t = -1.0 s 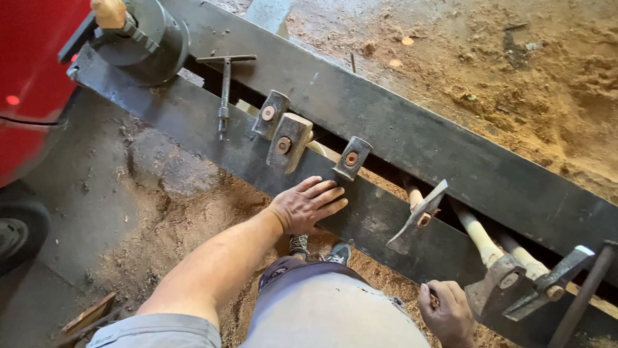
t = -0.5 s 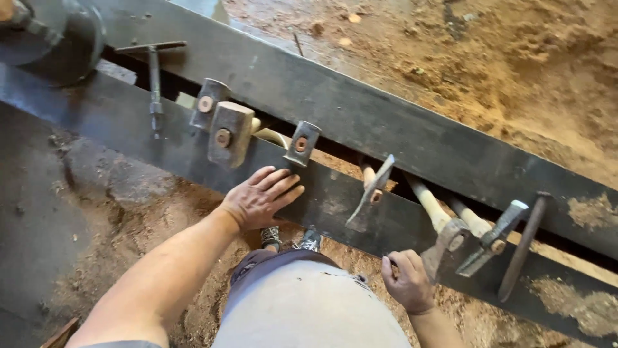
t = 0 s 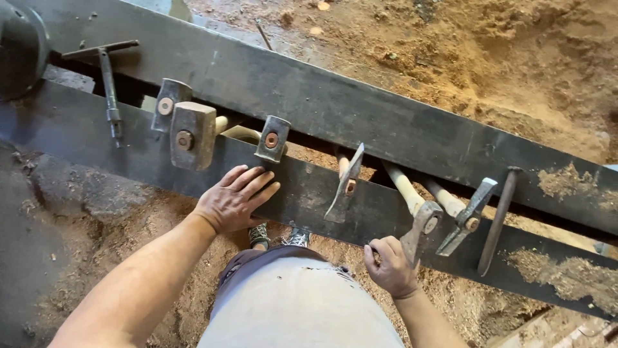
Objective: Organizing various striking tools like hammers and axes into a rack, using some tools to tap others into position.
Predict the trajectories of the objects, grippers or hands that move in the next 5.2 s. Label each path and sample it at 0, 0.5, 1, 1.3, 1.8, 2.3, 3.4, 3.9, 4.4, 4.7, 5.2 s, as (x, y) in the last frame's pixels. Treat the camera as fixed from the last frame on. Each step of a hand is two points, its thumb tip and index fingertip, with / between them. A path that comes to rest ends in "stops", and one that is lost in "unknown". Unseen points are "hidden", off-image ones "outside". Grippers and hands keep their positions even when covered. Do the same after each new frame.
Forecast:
right hand: (365, 248)/(369, 251) (366, 244)/(370, 245) (372, 245)/(375, 245) (375, 246)/(378, 248) (378, 245)/(380, 249) (376, 246)/(379, 250) (406, 267)/(413, 254) (409, 265)/(410, 255) (411, 269)/(412, 257) (407, 269)/(408, 258) (409, 267)/(405, 261)

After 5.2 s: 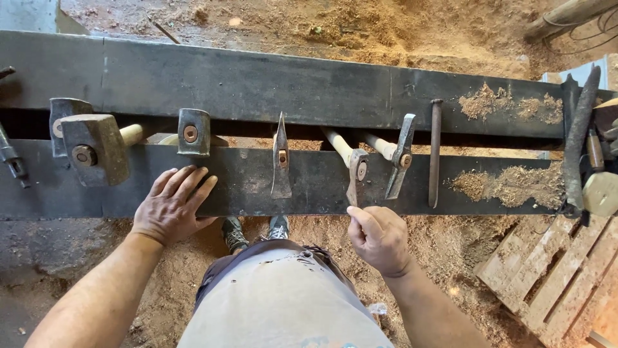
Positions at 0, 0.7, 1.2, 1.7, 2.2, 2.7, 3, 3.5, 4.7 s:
left hand: (214, 215)/(216, 180) (218, 215)/(217, 180) (215, 215)/(217, 179) (219, 214)/(218, 178) (218, 214)/(216, 181) (216, 222)/(212, 181) (216, 223)/(211, 182) (174, 264)/(178, 226) outside
right hand: (354, 216)/(348, 211) (388, 200)/(406, 188) (385, 201)/(393, 194) (386, 201)/(392, 195) (395, 201)/(393, 196) (394, 203)/(397, 200) (387, 231)/(386, 224) (302, 290)/(307, 284) (134, 274)/(127, 275)

